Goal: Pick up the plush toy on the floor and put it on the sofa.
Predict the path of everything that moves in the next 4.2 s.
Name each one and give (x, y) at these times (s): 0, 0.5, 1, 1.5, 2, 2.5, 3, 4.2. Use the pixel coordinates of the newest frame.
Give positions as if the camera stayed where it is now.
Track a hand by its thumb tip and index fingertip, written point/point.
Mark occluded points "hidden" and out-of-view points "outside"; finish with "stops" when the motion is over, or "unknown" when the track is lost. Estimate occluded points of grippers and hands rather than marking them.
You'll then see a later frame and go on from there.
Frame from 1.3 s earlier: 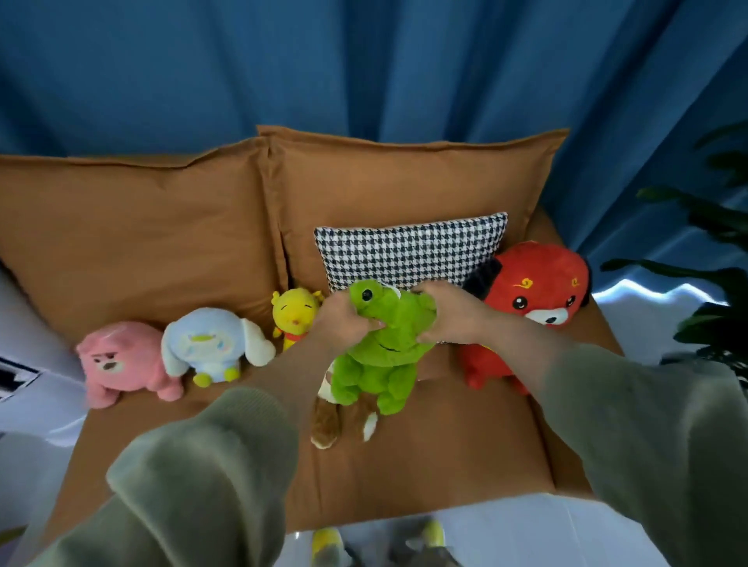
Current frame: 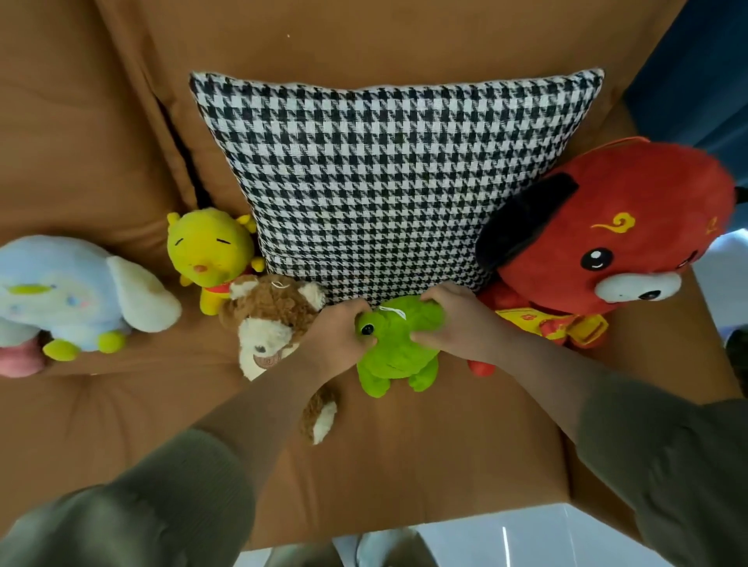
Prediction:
green frog plush: (399, 345) (401, 357) (403, 349) (391, 330) (395, 325) (419, 336) (420, 306) (407, 330)
red dog plush with black ears: (608, 246) (608, 246) (608, 246) (608, 246) (608, 246) (594, 256) (566, 270) (574, 276)
left hand: (372, 336)/(371, 325) (385, 341)/(373, 342) (405, 350)/(393, 312) (382, 287)/(373, 288) (377, 294)/(372, 255) (472, 253)/(466, 210) (572, 269)/(530, 198) (394, 287)/(384, 250)
right hand: (411, 335)/(414, 297) (395, 319)/(401, 319) (424, 372)/(411, 310) (402, 315)/(400, 287) (416, 308)/(440, 262) (547, 252)/(565, 187) (624, 234)/(641, 173) (497, 283)/(465, 228)

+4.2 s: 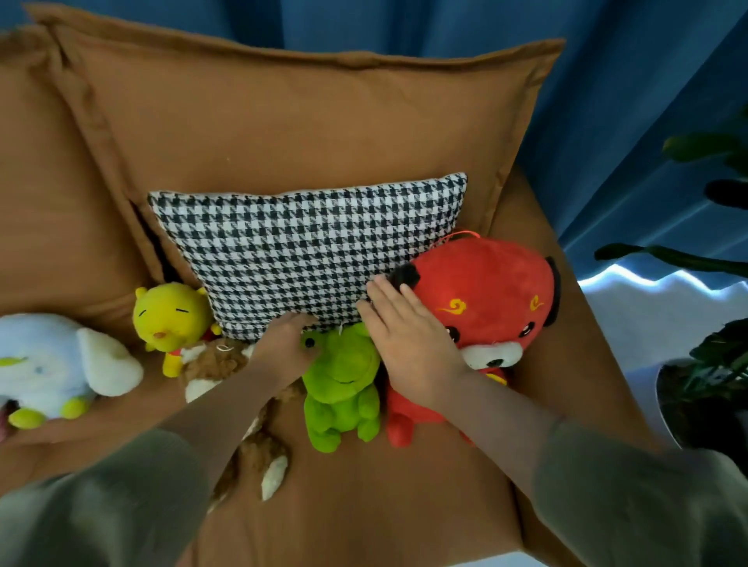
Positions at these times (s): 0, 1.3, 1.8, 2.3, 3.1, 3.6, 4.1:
green frog plush: (342, 383) (364, 393) stops
red dog plush with black ears: (473, 327) (425, 327) stops
brown and white teddy bear: (240, 415) (156, 442) (143, 447) (158, 446) (213, 417) (233, 407) (216, 412)
left hand: (321, 346)/(315, 314) (183, 403)/(171, 383) (137, 447)/(156, 406) (103, 423)/(120, 402) (204, 361)/(198, 357) (233, 371)/(230, 354) (209, 368)/(203, 346)
right hand: (388, 338)/(362, 295) (238, 404)/(236, 346) (200, 444)/(192, 384) (197, 432)/(208, 412) (222, 404)/(244, 353) (273, 374)/(276, 358) (266, 365)/(283, 325)

